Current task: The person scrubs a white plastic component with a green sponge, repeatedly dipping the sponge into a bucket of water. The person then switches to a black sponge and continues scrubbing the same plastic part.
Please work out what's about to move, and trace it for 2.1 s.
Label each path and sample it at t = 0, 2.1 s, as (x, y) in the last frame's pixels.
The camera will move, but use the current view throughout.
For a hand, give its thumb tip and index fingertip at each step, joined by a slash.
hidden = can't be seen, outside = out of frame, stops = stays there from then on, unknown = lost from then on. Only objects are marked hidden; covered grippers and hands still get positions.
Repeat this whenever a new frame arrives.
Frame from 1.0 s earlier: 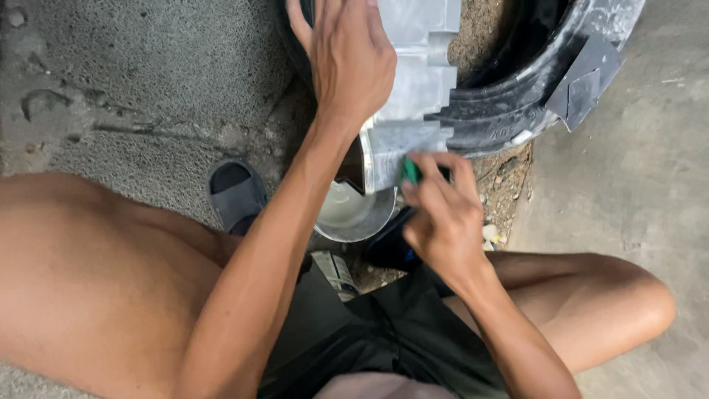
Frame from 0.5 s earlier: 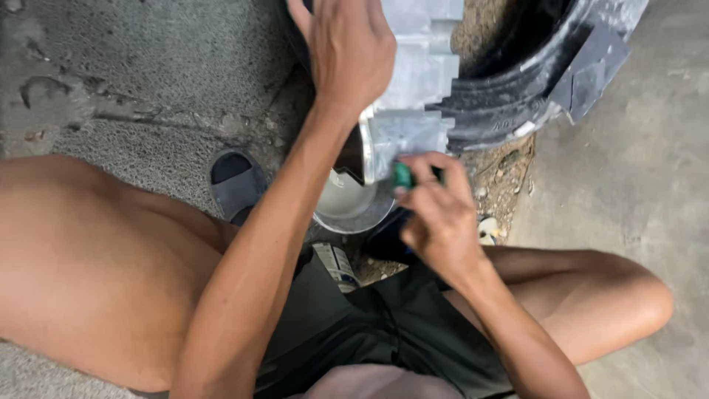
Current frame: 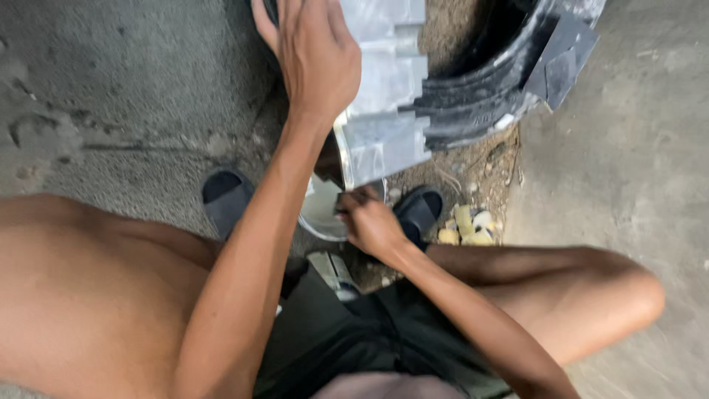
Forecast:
green and black sanding sponge: (343, 205) (389, 163)
left hand: (331, 9)/outside outside
right hand: (345, 219)/(340, 202) (397, 173)/(386, 139)

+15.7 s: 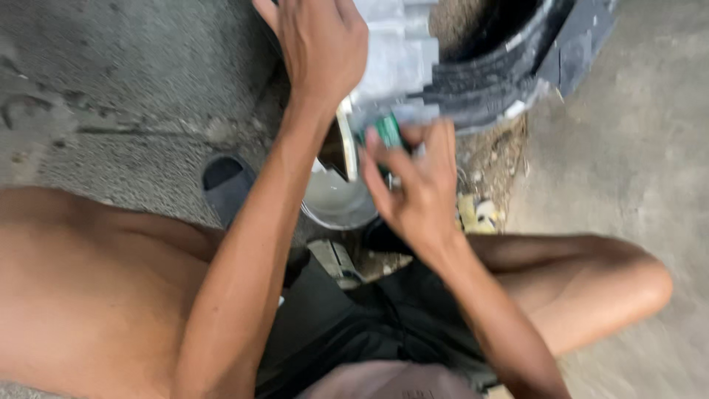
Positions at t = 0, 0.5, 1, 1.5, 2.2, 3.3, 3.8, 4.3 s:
long silvery-white engine cover: hidden (393, 56) (384, 49) (375, 41) (380, 34) (386, 59) stops
green and black sanding sponge: (387, 135) (400, 149) (340, 187) (330, 190) (398, 120) (401, 154) (411, 159) (404, 173)
right hand: (370, 160)/(379, 151) (386, 177)/(397, 164) (339, 207)/(339, 183) (323, 175)/(310, 195) (403, 108)/(374, 111) (381, 179)/(390, 169) (387, 179)/(394, 168) (387, 176)/(395, 168)

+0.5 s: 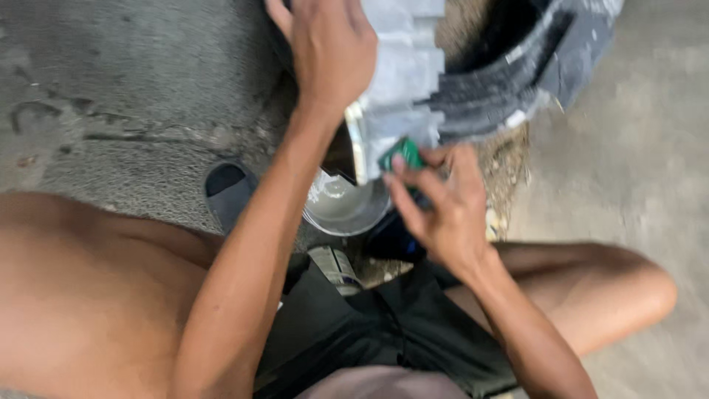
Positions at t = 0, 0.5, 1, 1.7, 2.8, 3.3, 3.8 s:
long silvery-white engine cover: (395, 67) (387, 59) (378, 52) (383, 45) (389, 69) stops
green and black sanding sponge: (402, 157) (343, 195) (333, 198) (400, 128) (403, 162) (413, 167) (406, 181)
right hand: (389, 185)/(399, 172) (341, 215)/(341, 191) (326, 183)/(313, 202) (405, 117)/(377, 120) (383, 187)/(392, 176) (389, 187)/(396, 175) (389, 184)/(397, 176)

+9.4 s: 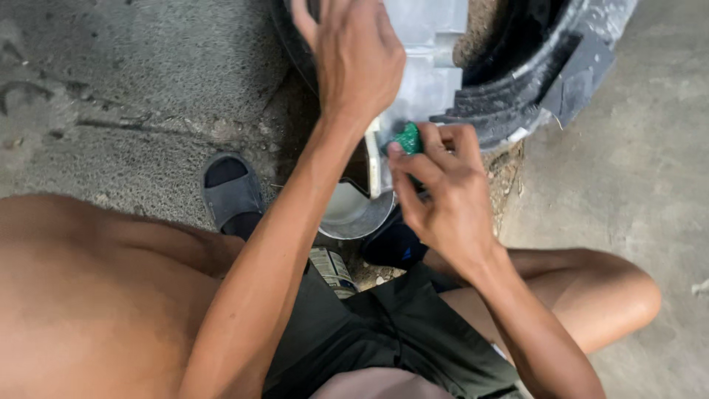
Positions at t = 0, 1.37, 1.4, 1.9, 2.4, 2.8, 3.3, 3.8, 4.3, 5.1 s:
long silvery-white engine cover: (417, 73) (394, 49) (393, 47) (389, 46) outside outside outside stops
green and black sanding sponge: (407, 141) (393, 55) (394, 72) (388, 79) (440, 48) (387, 58) (368, 62) (351, 58) (340, 65) (343, 73)
left hand: (377, 11)/(381, 1) outside outside outside (329, 14)/outside outside (367, 48)/(376, 9) (350, 69)/(363, 21) (336, 76)/(333, 38) (374, 69)/(343, 66)
right hand: (394, 154)/(398, 147) (378, 101)/(383, 96) (376, 101)/(382, 99) (373, 105)/(371, 89) (434, 67)/(445, 40) (376, 70)/(382, 49) (357, 71)/(371, 46) (360, 41)/(351, 37) (357, 44)/(353, 44) (353, 56)/(365, 54)

